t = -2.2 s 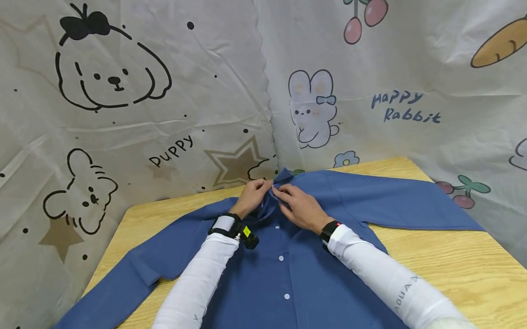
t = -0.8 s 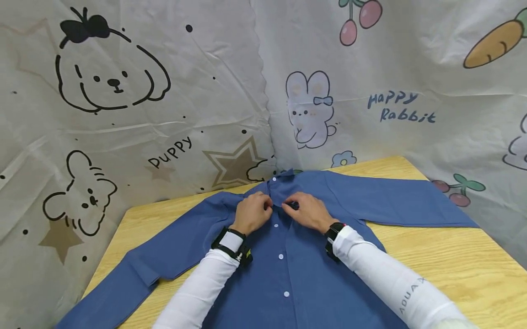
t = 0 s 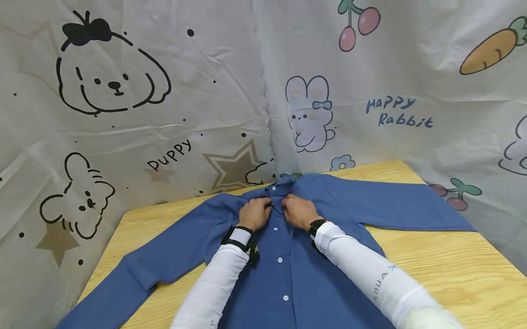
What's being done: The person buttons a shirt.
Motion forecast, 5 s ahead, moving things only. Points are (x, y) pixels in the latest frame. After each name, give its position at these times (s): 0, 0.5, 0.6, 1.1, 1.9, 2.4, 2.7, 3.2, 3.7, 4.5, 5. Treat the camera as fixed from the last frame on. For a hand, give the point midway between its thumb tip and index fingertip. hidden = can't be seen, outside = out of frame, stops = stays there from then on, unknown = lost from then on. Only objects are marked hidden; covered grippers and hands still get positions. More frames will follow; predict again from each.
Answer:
left hand: (267, 204) (268, 206) (268, 205) (264, 189) (270, 194) (270, 199) (275, 204) (273, 201) (273, 199) stops
right hand: (276, 208) (274, 211) (275, 211) (277, 195) (276, 192) (275, 194) (276, 197) stops

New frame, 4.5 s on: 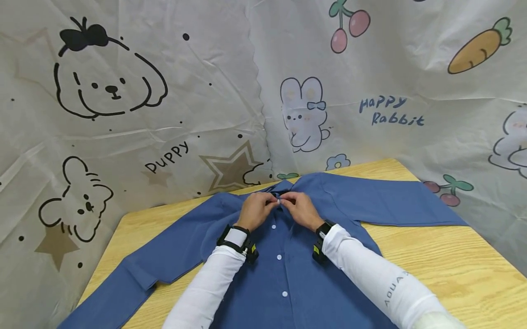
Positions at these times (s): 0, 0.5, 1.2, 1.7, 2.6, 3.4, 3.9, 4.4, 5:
left hand: (272, 201) (273, 198) (272, 203) (271, 201) (269, 202) (268, 202) (268, 198) (264, 208) (270, 224)
right hand: (274, 198) (274, 199) (273, 202) (272, 201) (271, 202) (272, 201) (273, 201) (282, 196) (283, 214)

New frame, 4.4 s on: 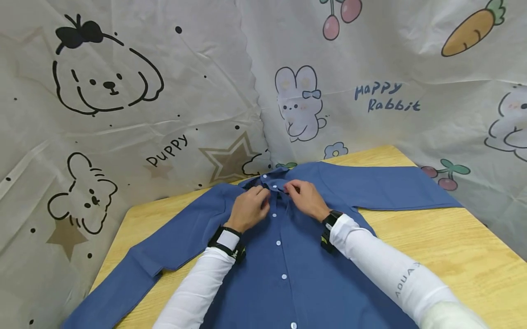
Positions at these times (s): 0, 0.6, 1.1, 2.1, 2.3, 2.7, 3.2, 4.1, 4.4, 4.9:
left hand: (262, 198) (269, 213) (268, 215) (269, 212) (271, 209) (273, 207) (276, 205) (275, 212) stops
right hand: (279, 186) (281, 203) (279, 209) (281, 207) (278, 204) (276, 203) (277, 205) (278, 208) stops

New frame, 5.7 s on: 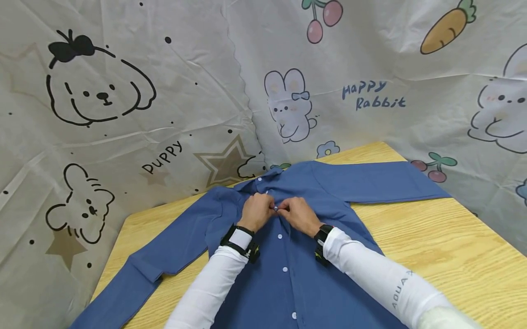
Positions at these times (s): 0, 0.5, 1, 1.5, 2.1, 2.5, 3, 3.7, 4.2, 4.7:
left hand: (269, 209) (266, 209) (267, 207) (264, 205) (262, 220) (267, 229) (272, 234) (269, 226) stops
right hand: (271, 210) (271, 209) (271, 207) (270, 209) (275, 204) (278, 210) (279, 231) (278, 231) (275, 225) (272, 224)

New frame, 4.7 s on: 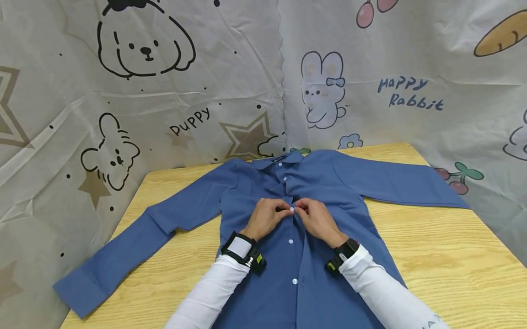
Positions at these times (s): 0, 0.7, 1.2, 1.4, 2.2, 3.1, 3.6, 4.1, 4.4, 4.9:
right hand: (288, 205) (288, 208) (288, 210) (289, 210) (289, 211) (290, 213) stops

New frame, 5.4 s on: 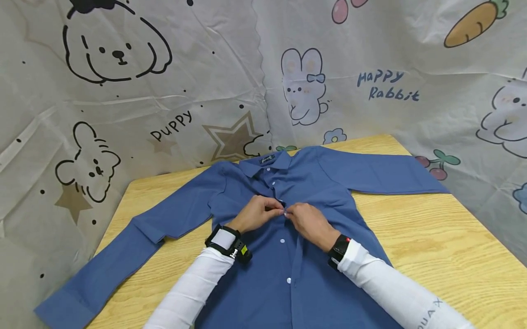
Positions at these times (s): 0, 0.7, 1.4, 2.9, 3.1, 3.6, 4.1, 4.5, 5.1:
left hand: (278, 210) (278, 211) (279, 210) (279, 210) (279, 211) (275, 214) (278, 232) (277, 238) (279, 237)
right hand: (280, 214) (282, 212) (285, 211) (282, 214) (282, 214) (288, 208) (290, 209) (294, 222) (293, 240)

